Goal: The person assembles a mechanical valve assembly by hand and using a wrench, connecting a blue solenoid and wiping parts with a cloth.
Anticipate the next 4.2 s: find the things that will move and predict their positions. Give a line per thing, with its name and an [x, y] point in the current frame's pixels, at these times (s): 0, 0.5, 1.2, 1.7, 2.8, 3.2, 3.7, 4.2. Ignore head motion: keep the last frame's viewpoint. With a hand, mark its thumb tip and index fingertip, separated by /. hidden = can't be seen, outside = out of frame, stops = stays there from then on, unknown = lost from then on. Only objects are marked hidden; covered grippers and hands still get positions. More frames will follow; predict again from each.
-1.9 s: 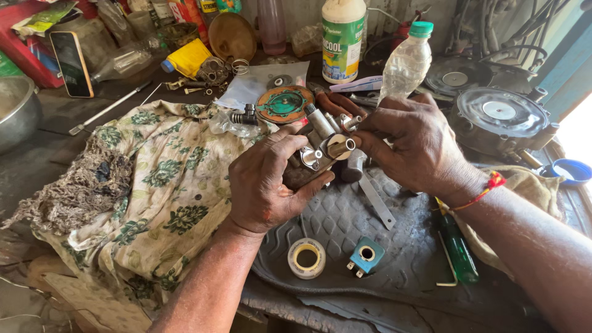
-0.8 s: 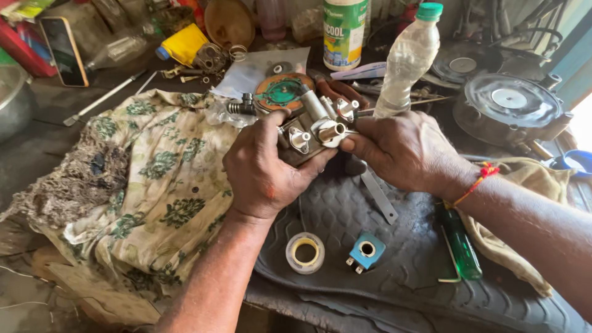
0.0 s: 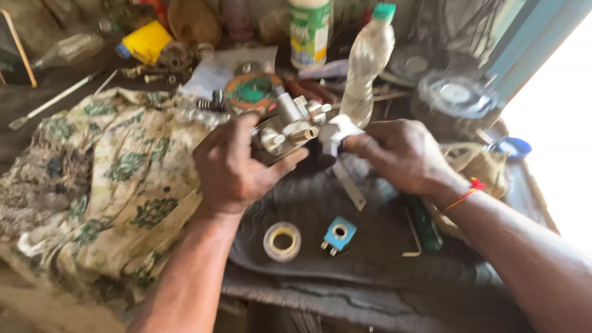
round metal valve assembly: [287, 130] [363, 72] [366, 83] [357, 76] [348, 79] [326, 66] [364, 98] [449, 151]
silver open-end wrench: [346, 129] [359, 142] [377, 162] stops
left hand: [309, 148]/[263, 112] [350, 139]/[369, 125] [372, 112]/[341, 52] [345, 118]/[363, 102] [353, 116]/[321, 75] [331, 94]/[294, 61] [358, 138]/[318, 64] [346, 140]/[373, 148]
right hand: [350, 143]/[361, 149] [441, 111]/[399, 76] [454, 56]/[389, 90] [435, 88]/[418, 53] [350, 153]/[409, 52] [373, 110]/[367, 129] [382, 133]/[360, 144] [404, 133]/[392, 133]

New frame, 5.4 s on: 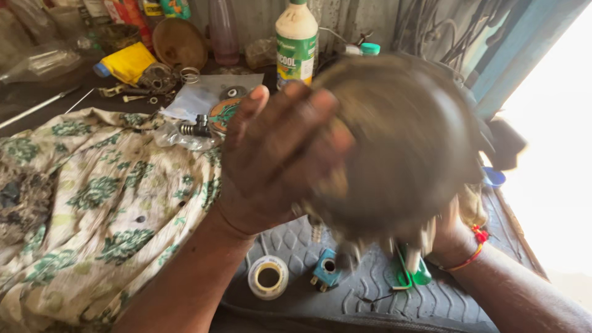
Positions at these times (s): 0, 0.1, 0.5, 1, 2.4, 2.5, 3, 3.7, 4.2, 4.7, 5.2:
round metal valve assembly: [393, 148] [366, 139] [313, 113] [259, 121] [270, 131] [273, 132] [275, 130] [270, 130] [272, 133] [266, 139] [287, 148]
silver open-end wrench: [348, 194] [348, 194] [348, 194] [348, 194] [305, 138] [303, 141] [302, 138] [295, 140] [293, 144] [289, 149] [315, 162]
left hand: [340, 170]/[338, 135] [338, 172]/[319, 110] [332, 147]/[292, 99] [273, 139]/[238, 107] [282, 150]/[247, 111] [281, 152]/[247, 107] [289, 153]/[250, 111] [286, 153]/[244, 97] [288, 147]/[243, 135] [287, 152]/[237, 136] [299, 165]/[260, 135]
right hand: [398, 152]/[377, 156] [386, 153]/[365, 163] [351, 149]/[329, 172] [363, 172]/[361, 167] [313, 141]/[316, 159] [309, 140]/[309, 157] [305, 134]/[302, 149] [306, 153]/[307, 156] [302, 155]/[304, 159] [296, 164]/[302, 169] [329, 170]/[336, 184]

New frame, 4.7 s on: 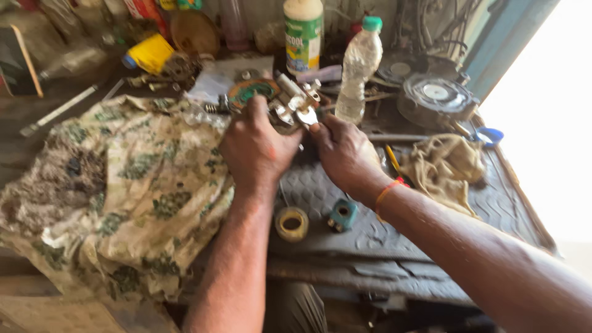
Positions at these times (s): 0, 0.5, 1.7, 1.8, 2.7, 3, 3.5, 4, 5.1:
round metal valve assembly: [290, 106] [308, 114] [315, 127] [316, 130] [312, 135] [307, 133] [305, 132] [306, 133] [316, 129]
blue solenoid coil: [343, 214] [343, 214] [343, 214] [343, 214] [354, 156] [351, 135] [340, 138] [329, 139] [355, 135]
silver open-end wrench: [308, 118] [338, 127] [411, 142] stops
tan wiping rag: [446, 168] [446, 168] [448, 187] [436, 169] [449, 160] [449, 160] [449, 160] [449, 160] [430, 185]
left hand: [308, 118]/[266, 105] [318, 130]/[285, 104] [325, 157]/[300, 113] [327, 163]/[301, 114] [317, 157]/[298, 114] [318, 156]/[294, 112] [317, 156]/[295, 111] [319, 157]/[297, 113] [323, 150]/[308, 111]
right hand: [315, 129]/[320, 136] [345, 133]/[351, 147] [426, 154]/[414, 149] [436, 128]/[425, 124] [362, 175]/[354, 143] [351, 149]/[357, 117] [339, 152]/[350, 120] [332, 149]/[347, 141] [415, 169]/[407, 145]

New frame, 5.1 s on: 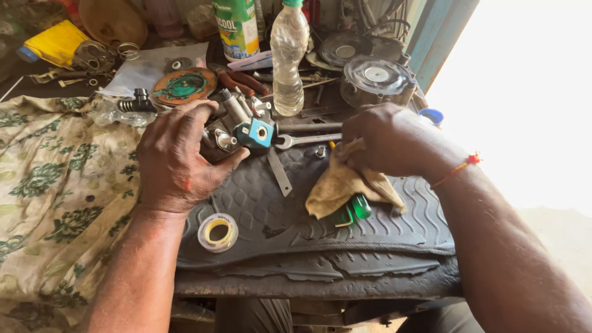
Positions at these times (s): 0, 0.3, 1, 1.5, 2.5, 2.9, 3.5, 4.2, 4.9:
round metal valve assembly: [227, 128] [231, 129] [228, 129] [229, 128] [225, 130] [208, 121] stops
tan wiping rag: [350, 183] [364, 103] [320, 122] [325, 104] stops
small metal retaining bolt: hidden hidden hidden hidden [314, 140] [301, 151] [288, 152] [286, 147] [296, 126]
left hand: [243, 150]/[211, 108] [244, 152]/[212, 109] [241, 150]/[210, 109] [241, 154]/[212, 109] [242, 162]/[211, 107] [248, 144]/[238, 124] [278, 155]/[277, 140] [274, 154]/[273, 140] [160, 50]/[165, 46]
right hand: [346, 163]/[337, 136] [386, 75]/[395, 67] [349, 113]/[350, 106] [373, 152]/[365, 145] [328, 138]/[319, 126] [315, 156]/[313, 134] [316, 149]/[299, 142] [303, 158]/[297, 136] [300, 132]/[298, 116]

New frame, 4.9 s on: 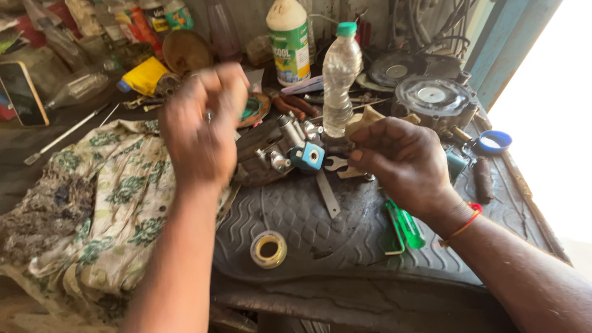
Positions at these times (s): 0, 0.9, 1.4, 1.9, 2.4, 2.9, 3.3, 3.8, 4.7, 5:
round metal valve assembly: [273, 153] [274, 163] [254, 153] [275, 144] [272, 149] [270, 146] [270, 148] [269, 150] [275, 144] [284, 142]
blue solenoid coil: [309, 156] [302, 193] [295, 142] [304, 146] [305, 149] [303, 148] [304, 149] [304, 151] [307, 148] [311, 146]
small metal retaining bolt: [350, 148] [321, 153] [339, 141] [332, 147] [329, 148] [324, 150] [322, 151] [316, 152] stops
left hand: [237, 84]/[241, 79] [311, 203]/[314, 130] [293, 138]/[291, 124] [298, 146]/[291, 127] [302, 169]/[308, 130] stops
right hand: [354, 154]/[352, 139] [332, 156]/[335, 145] [347, 147]/[350, 137] [340, 155]/[342, 143] [334, 158]/[336, 145] [331, 159]/[333, 146] [329, 159]/[332, 146] [322, 159]/[324, 145] [321, 157]/[322, 145] [321, 153]/[328, 148]

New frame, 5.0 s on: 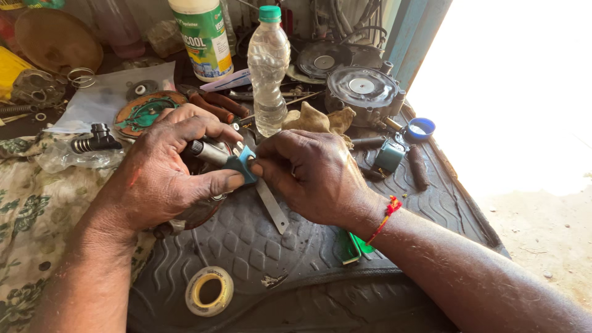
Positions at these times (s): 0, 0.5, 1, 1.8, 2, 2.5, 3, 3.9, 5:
blue solenoid coil: [243, 164] [239, 170] [237, 171] [236, 176] [231, 174] [233, 174] [236, 173] stops
small metal retaining bolt: [253, 162] [249, 168] [248, 168] [248, 172] [245, 171] hidden hidden [248, 174] hidden
left hand: [239, 187]/[232, 143] [234, 188]/[228, 146] [233, 186]/[228, 147] [231, 189]/[230, 151] [229, 186]/[230, 149] [230, 188]/[231, 152] [230, 188]/[232, 153] [230, 189]/[232, 155] [230, 192]/[230, 159]
right hand: [257, 169]/[265, 160] [257, 182]/[257, 160] [248, 174]/[264, 166] [238, 184]/[258, 163] [247, 185]/[271, 174] [245, 182]/[269, 174] [245, 180]/[271, 175] [246, 189]/[271, 173] [246, 180]/[264, 170]

